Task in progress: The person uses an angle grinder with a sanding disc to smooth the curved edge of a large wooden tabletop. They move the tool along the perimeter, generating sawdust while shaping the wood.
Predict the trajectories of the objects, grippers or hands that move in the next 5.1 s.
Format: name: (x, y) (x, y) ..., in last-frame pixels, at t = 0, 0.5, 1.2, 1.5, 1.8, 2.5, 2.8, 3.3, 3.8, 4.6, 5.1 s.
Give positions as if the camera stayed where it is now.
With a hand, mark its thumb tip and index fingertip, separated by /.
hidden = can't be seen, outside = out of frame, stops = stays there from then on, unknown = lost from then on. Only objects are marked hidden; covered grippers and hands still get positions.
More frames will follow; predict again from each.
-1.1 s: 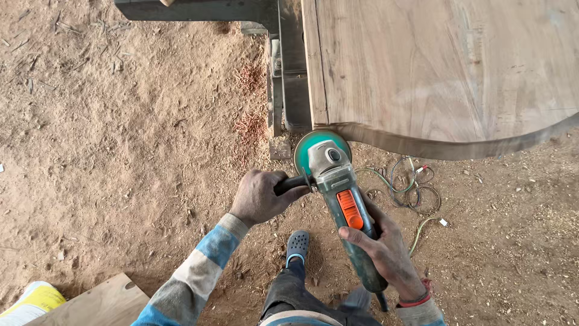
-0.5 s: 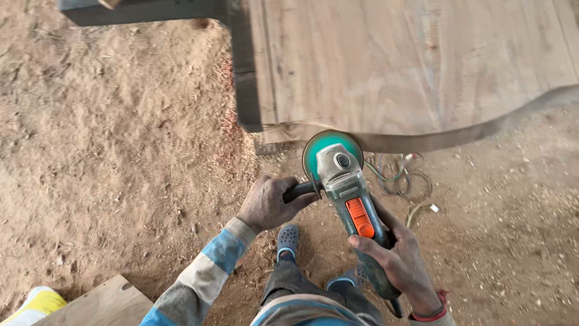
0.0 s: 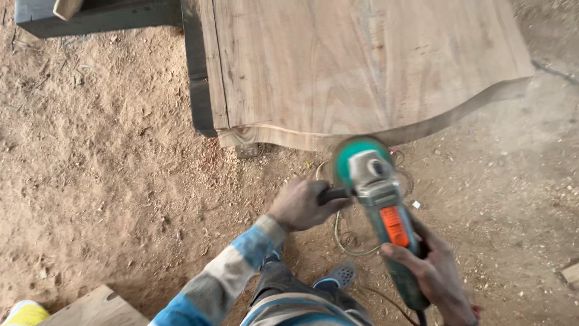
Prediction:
green angle grinder with sanding disc: (384, 208) (346, 218) (384, 224) (431, 207) (471, 186) (420, 207) (448, 195) (492, 177) (506, 160) (510, 167) (559, 158)
left hand: (347, 206)/(327, 202) (306, 215)/(297, 209) (346, 227)/(325, 229) (397, 216)/(375, 220) (443, 197)/(417, 205) (393, 220)/(372, 226) (419, 209)/(398, 213) (471, 194)/(443, 199) (486, 173)/(455, 175) (491, 182)/(461, 190) (556, 156)/(516, 160)
right hand: (386, 247)/(405, 214) (349, 259)/(367, 218) (395, 263)/(404, 219) (451, 241)/(445, 199) (490, 215)/(478, 177) (443, 241)/(434, 197) (472, 231)/(461, 186) (513, 206)/(495, 167) (524, 190)/(509, 153) (534, 196)/(514, 157) (567, 173)/(545, 175)

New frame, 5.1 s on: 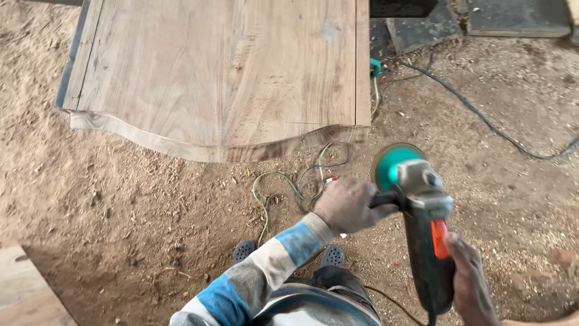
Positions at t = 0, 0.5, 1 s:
green angle grinder with sanding disc: (425, 217) (372, 253) (300, 235)
left hand: (396, 211)/(368, 206) (361, 226)/(355, 203) (259, 299)/(282, 275)
right hand: (440, 237)/(433, 236) (364, 263)/(378, 251) (302, 250)/(300, 209)

